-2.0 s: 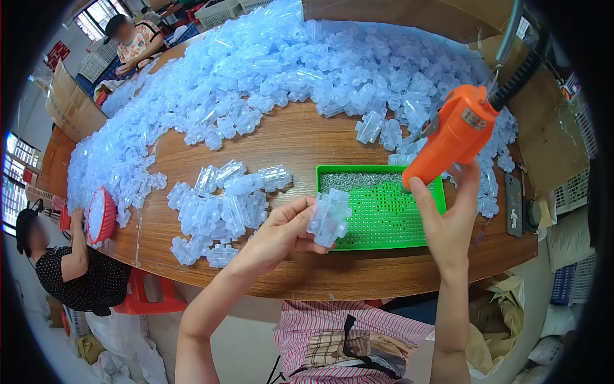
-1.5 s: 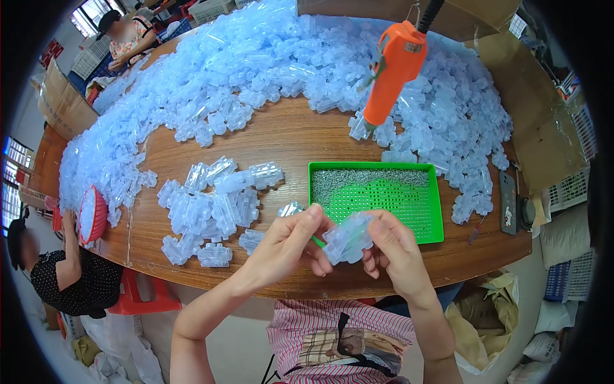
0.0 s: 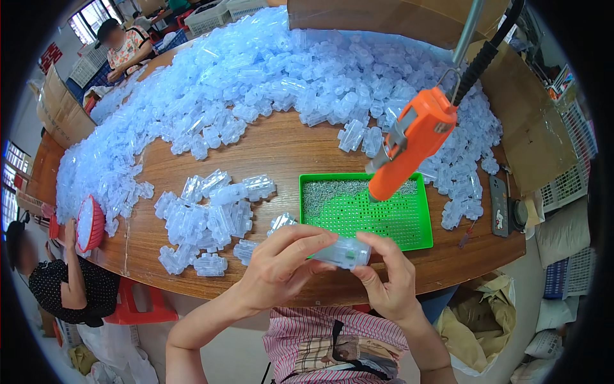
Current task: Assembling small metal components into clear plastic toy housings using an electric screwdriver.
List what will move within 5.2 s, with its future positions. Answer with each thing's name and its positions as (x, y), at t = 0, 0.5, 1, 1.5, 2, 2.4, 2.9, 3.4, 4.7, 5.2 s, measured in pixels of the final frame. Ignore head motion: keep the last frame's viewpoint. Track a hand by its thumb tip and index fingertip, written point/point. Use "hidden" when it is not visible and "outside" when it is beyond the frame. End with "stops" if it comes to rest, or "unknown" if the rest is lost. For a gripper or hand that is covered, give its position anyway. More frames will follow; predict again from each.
orange electric screwdriver: (413, 144) (413, 144) (413, 144) (413, 144) (413, 144) (413, 144) (413, 144) (413, 144) (427, 199) (424, 208)
clear plastic toy housing: (342, 252) (350, 248) (250, 208) (263, 226) stops
clear plastic toy housing: (351, 135) (351, 135) (351, 135) (351, 135) (344, 133) (332, 228) (345, 249) (350, 271) (366, 260) (364, 261)
left hand: (323, 265)/(333, 237) (341, 273)/(321, 212) (247, 228)/(263, 194) (298, 164)/(299, 153) (347, 150)/(332, 122) (308, 221)/(334, 213) (344, 277)/(335, 221) (344, 293)/(347, 263) (364, 278)/(358, 253) (363, 279)/(356, 249)
right hand: (347, 274)/(358, 238) (362, 263)/(355, 238) (390, 229)/(381, 211) outside outside/(492, 372) (372, 251)/(386, 196) (366, 254)/(365, 221) (415, 143)/(436, 114) (423, 203)/(390, 188) (431, 217)/(395, 191)

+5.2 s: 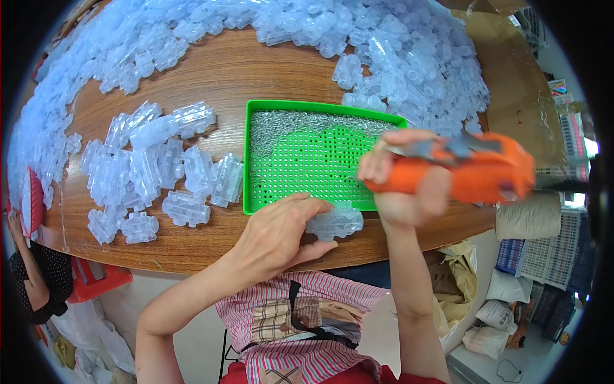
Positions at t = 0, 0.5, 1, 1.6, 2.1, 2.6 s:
orange electric screwdriver: (449, 170) (475, 288) (443, 302) (457, 114) (414, 0) (414, 0)
clear plastic toy housing: (334, 222) (332, 223) (331, 223) (329, 226) (342, 225) (333, 247)
left hand: (328, 241)/(323, 205) (329, 244)/(322, 203) (330, 241)/(326, 200) (325, 248)/(298, 181) (317, 262)/(312, 176) (319, 272)/(317, 204)
right hand: (445, 181)/(387, 133) (452, 295)/(415, 238) (439, 275)/(371, 199) (426, 132)/(420, 96) (324, 264)/(360, 167) (332, 270)/(350, 204)

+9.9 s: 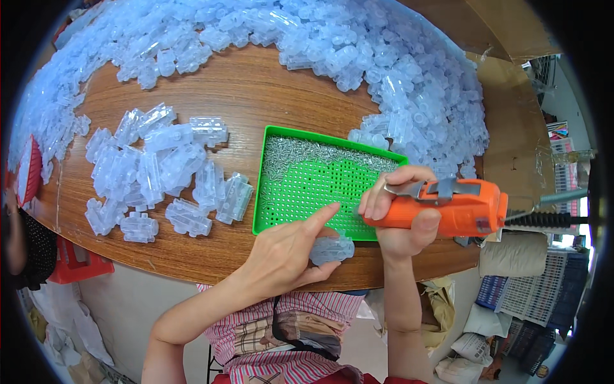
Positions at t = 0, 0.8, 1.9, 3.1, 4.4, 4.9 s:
orange electric screwdriver: (436, 207) (434, 218) (440, 301) (458, 155) (458, 155) (455, 174)
clear plastic toy housing: (331, 250) (331, 247) (331, 249) (203, 177) (197, 185) (197, 185)
clear plastic toy housing: hidden hidden hidden (381, 126) (322, 240) (298, 269)
left hand: (332, 262)/(334, 203) (333, 261)/(333, 206) (332, 261)/(333, 210) (199, 195)/(192, 153) (316, 258)/(321, 226) (292, 279)/(312, 230)
right hand: (432, 217)/(386, 174) (451, 231)/(389, 187) (430, 368)/(397, 273) (403, 147)/(395, 125) (442, 152)/(477, 110) (437, 174)/(400, 139)

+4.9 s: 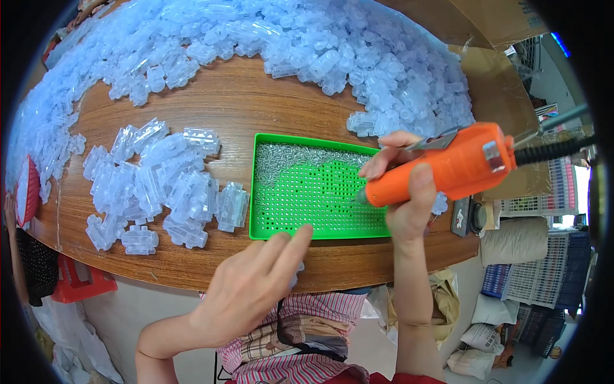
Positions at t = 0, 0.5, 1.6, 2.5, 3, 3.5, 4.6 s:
orange electric screwdriver: (443, 165) (421, 192) (451, 269) (398, 301) (445, 165) (379, 60) (379, 60)
clear plastic toy housing: (296, 271) (327, 257) (324, 249) (323, 247) (198, 190) (166, 205) (166, 205)
clear plastic toy housing: hidden hidden hidden hidden hidden (400, 149) (305, 231)
left hand: (290, 281)/(305, 232) (334, 267)/(340, 219) (322, 268)/(319, 204) (329, 266)/(327, 213) (205, 206)/(180, 158) (168, 219)/(158, 173) (304, 255)/(304, 191)
right hand: (421, 166)/(384, 136) (406, 204)/(370, 161) (467, 319)/(418, 221) (373, 352)/(350, 245) (431, 178)/(409, 135) (391, 143)/(402, 133) (414, 164)/(423, 136)

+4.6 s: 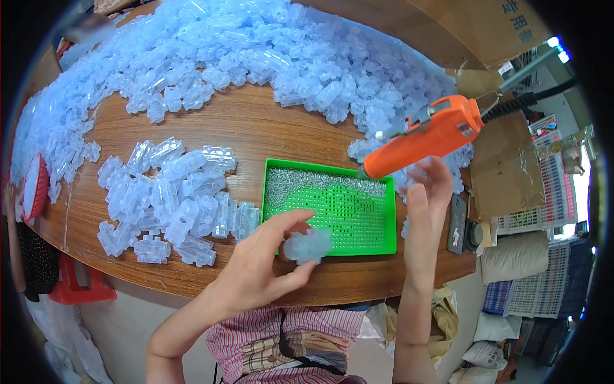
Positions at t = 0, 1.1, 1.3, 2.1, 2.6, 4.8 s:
orange electric screwdriver: (424, 136) (414, 210) (412, 211) (416, 281) (405, 300) (403, 123)
clear plastic toy housing: (308, 246) (321, 262) (321, 263) (320, 265) (319, 264) hidden
left hand: (307, 267)/(308, 210) (329, 278)/(322, 215) (328, 278)/(323, 217) (329, 275)/(328, 222) (332, 271)/(328, 228) (359, 269)/(360, 227)
right hand: (404, 185)/(413, 160) (373, 214)/(372, 185) (371, 215)/(370, 186) (392, 312)/(368, 242) (352, 315)/(347, 254) (451, 201)/(436, 197)

